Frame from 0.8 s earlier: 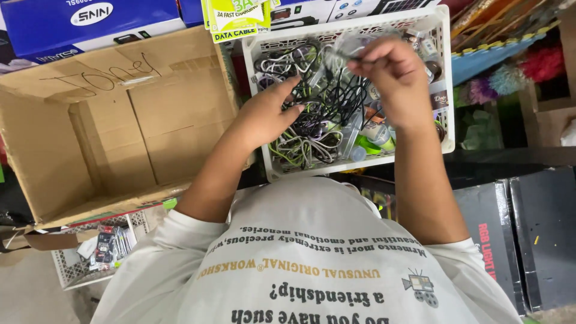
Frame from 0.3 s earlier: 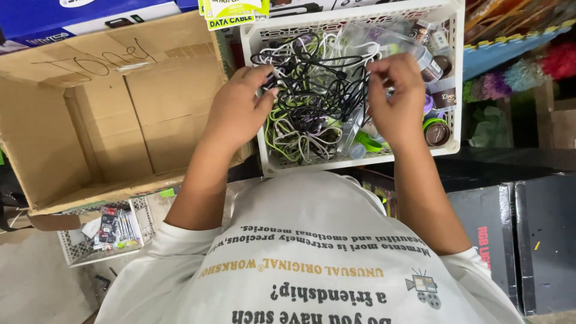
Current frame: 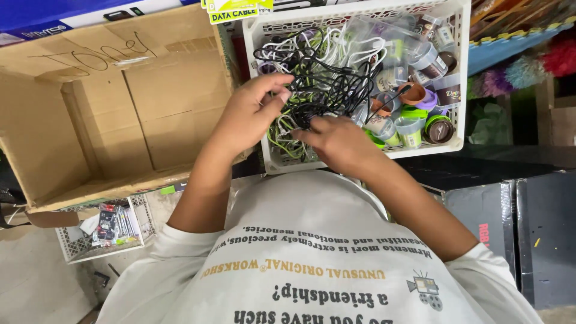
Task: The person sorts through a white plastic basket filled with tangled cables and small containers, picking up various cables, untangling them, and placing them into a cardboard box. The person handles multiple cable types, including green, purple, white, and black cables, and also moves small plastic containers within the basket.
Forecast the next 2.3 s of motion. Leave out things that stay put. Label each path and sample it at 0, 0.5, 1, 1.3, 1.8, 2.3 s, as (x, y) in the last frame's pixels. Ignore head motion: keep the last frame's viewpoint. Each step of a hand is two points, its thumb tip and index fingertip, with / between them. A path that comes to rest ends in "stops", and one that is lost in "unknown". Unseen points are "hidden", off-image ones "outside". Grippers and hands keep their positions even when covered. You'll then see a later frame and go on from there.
black cable: (333, 88) (326, 85) (344, 86) (355, 82) (383, 64) (417, 59)
left hand: (283, 97)/(287, 77) (285, 107)/(291, 87) (293, 105)/(298, 87) (296, 105)/(304, 87) (318, 91)/(312, 50) (368, 102)/(378, 52)
right hand: (315, 151)/(305, 137) (341, 121)/(334, 112) (372, 99)/(383, 92) (381, 90)/(386, 93) (447, 63)/(451, 63) (479, 86)/(479, 83)

